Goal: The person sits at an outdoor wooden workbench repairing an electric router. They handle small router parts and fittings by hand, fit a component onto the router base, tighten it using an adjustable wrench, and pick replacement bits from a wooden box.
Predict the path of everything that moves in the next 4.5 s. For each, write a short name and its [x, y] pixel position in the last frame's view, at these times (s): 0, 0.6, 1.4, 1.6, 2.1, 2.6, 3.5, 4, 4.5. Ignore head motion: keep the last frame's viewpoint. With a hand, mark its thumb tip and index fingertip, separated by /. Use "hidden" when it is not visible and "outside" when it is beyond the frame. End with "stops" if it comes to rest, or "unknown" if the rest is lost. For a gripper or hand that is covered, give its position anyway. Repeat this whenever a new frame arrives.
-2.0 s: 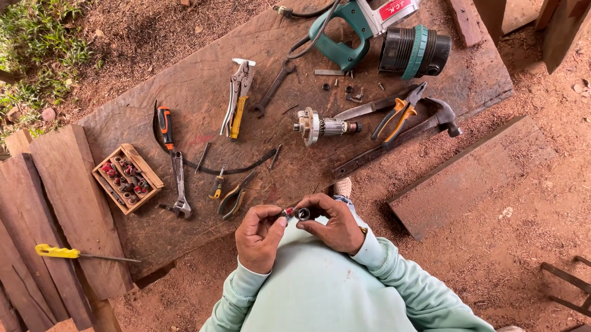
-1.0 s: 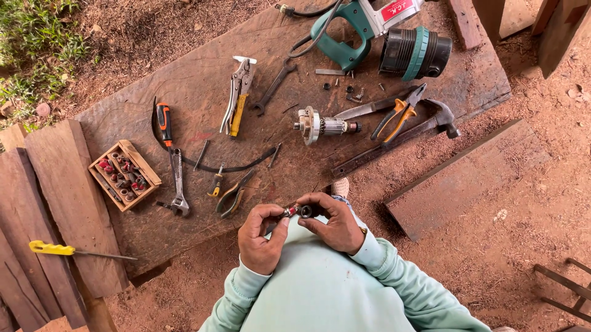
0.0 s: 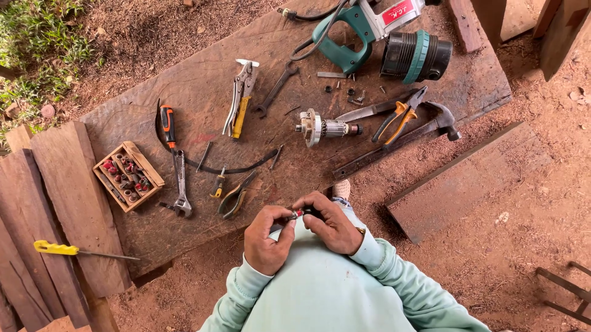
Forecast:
red-tipped router bit: [295, 214] [299, 208] [313, 187] [316, 186] [313, 188] [285, 156] [296, 148] stops
dark metal collet nut: [308, 210] hidden hidden [338, 184] [322, 187] [343, 166] hidden hidden hidden
router armature with round metal end plate: [323, 128] [323, 128] [323, 128] [323, 128] [323, 128] [323, 128] [313, 140] stops
left hand: [291, 222]/[287, 213] [301, 217]/[296, 205] [313, 193]/[312, 182] [312, 194]/[314, 183] [300, 193]/[304, 188] [280, 158]/[278, 155] [293, 150]/[291, 146] [295, 151]/[293, 145] [298, 153]/[294, 146]
right hand: [304, 219]/[295, 208] [309, 208]/[304, 208] [323, 189]/[313, 189] [326, 190]/[319, 171] [305, 197]/[304, 187] [325, 168]/[330, 150] [331, 153]/[329, 132] stops

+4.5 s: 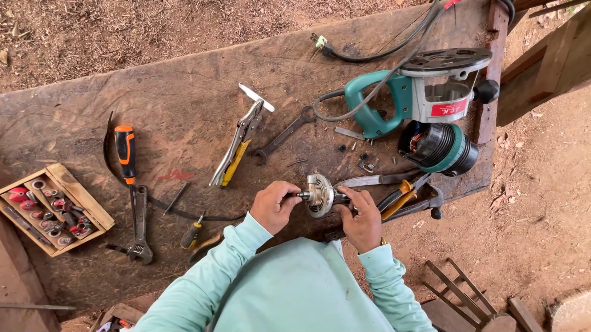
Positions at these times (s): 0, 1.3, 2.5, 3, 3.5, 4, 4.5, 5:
dark metal collet nut: hidden hidden [333, 232] [280, 198] [288, 192] [291, 192] [295, 193] [296, 193]
left hand: [299, 200]/[297, 191] [299, 206]/[297, 188] [309, 243]/[311, 215] [280, 207]/[276, 192] [287, 202]/[284, 187] [292, 202]/[290, 189] [298, 200]/[294, 187] [298, 201]/[295, 187]
right hand: [337, 208]/[341, 186] [335, 209]/[341, 188] [326, 242]/[326, 204] [315, 223]/[322, 195] [322, 215]/[335, 177] [326, 205]/[327, 178] stops

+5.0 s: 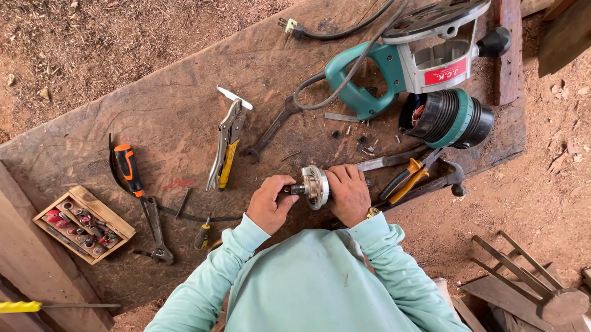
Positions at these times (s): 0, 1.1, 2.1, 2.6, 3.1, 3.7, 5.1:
dark metal collet nut: [293, 189] [295, 188] [289, 186] [291, 186] [291, 186] hidden [306, 231]
router armature with round metal end plate: [319, 188] [316, 187] [312, 186] [312, 185] [311, 184] [313, 191] [325, 233]
left hand: [296, 196]/[291, 182] [288, 188]/[289, 193] [290, 188]/[287, 183] [286, 176]/[284, 186] [283, 178]/[283, 182] [279, 198]/[282, 187] [300, 244]/[295, 227]
right hand: [329, 195]/[322, 172] [327, 194]/[319, 169] [323, 197]/[319, 170] [324, 193]/[320, 166] [326, 188]/[320, 166] [326, 202]/[327, 185] [331, 246]/[335, 227]

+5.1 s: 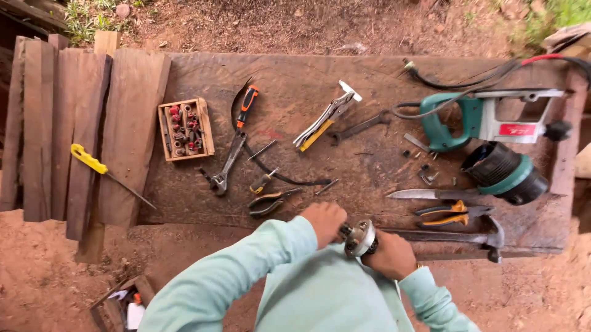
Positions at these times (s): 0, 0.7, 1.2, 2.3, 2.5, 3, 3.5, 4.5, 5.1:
red-tipped router bit: hidden [428, 222] [420, 208] [403, 220] [423, 216] [407, 219] [409, 219] [440, 213] [461, 256]
dark metal collet nut: [345, 230] [428, 227] [420, 214] [402, 222] [421, 218] [405, 220] [408, 218] [438, 215] [458, 259]
router armature with round metal end plate: [361, 239] [429, 238] [421, 226] [404, 227] [418, 225] [402, 219] [407, 214] [433, 221] [452, 267]
dark open-end wrench: [360, 127] [347, 122] [384, 205] [378, 241] [354, 203] [362, 209] [366, 212] [349, 172] [352, 161]
left hand: [336, 237]/[340, 220] [337, 133]/[337, 120] [366, 205]/[367, 190] [372, 247]/[370, 237] [359, 205]/[358, 204] [345, 203]/[350, 200] [346, 207]/[353, 200] [339, 163]/[347, 163] [341, 199]/[343, 199]
right hand: [361, 253]/[370, 241] [404, 247]/[419, 221] [397, 237]/[410, 212] [385, 237]/[394, 213] [399, 222]/[400, 208] [376, 217]/[385, 202] [379, 213]/[395, 193] [403, 223]/[407, 209] [420, 268]/[434, 250]

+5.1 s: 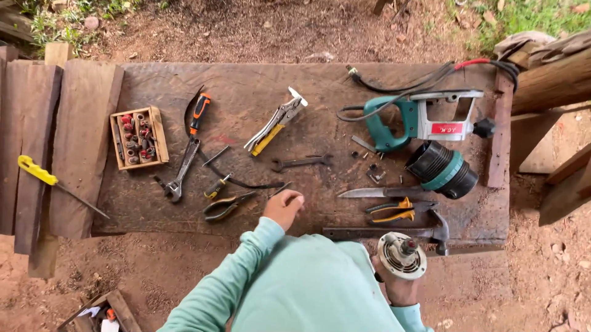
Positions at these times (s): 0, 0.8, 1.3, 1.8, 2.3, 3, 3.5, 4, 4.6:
red-tipped router bit: [410, 244] [388, 234] [386, 229] [384, 223] [386, 216] [415, 227] [393, 230] [369, 221] [362, 230]
dark metal collet nut: [407, 248] [386, 239] [384, 235] [383, 228] [385, 222] [412, 230] [391, 233] [368, 222] [363, 229]
router armature with round metal end plate: [403, 255] [384, 249] [383, 245] [381, 238] [383, 231] [405, 235] [389, 240] [368, 226] [366, 224]
silver adjustable wrench: [183, 171] [182, 169] [176, 174] [194, 170] [165, 180] [351, 185] [357, 202] [383, 224] [388, 220]
left hand: [300, 199]/[303, 199] [180, 194]/[167, 188] [161, 197]/[149, 188] [190, 182]/[176, 185] [170, 198]/[162, 196] [296, 213]/[297, 196] [314, 206]/[316, 203] [337, 234]/[336, 241] [352, 238]/[350, 238]
right hand: [375, 259]/[387, 242] [362, 257]/[372, 239] [361, 256]/[374, 235] [359, 247]/[376, 226] [361, 242]/[378, 219] [377, 234]/[386, 222] [364, 244]/[378, 225] [345, 232]/[353, 212] [348, 232]/[357, 207]

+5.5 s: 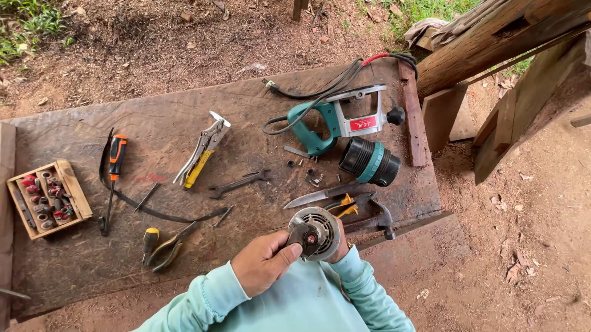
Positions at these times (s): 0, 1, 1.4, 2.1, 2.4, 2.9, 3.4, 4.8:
red-tipped router bit: [311, 239] [286, 217] [291, 217] [294, 217] [297, 215] [304, 238] [303, 228] [304, 229]
dark metal collet nut: [311, 239] [289, 225] [294, 224] [297, 223] [300, 222] [306, 243] [305, 233] [306, 235]
router armature with round metal end plate: [315, 233] [301, 238] [305, 237] [307, 241] [310, 238] [314, 253] stops
silver adjustable wrench: [288, 246] [276, 229] [280, 230] [278, 233] [285, 232] [287, 244] [284, 238] [280, 237]
left hand: [298, 248]/[288, 263] [275, 226]/[266, 237] [281, 229]/[268, 239] [280, 226]/[272, 233] [284, 227]/[274, 236] [286, 246]/[276, 237] [285, 240]/[271, 240] [278, 238]/[270, 232]
right hand: [302, 249]/[303, 219] [299, 263]/[295, 242] [296, 264]/[292, 245] [311, 263]/[301, 247] [298, 271]/[297, 246] [332, 292]/[301, 271] [298, 273]/[302, 236] [331, 288]/[301, 268]

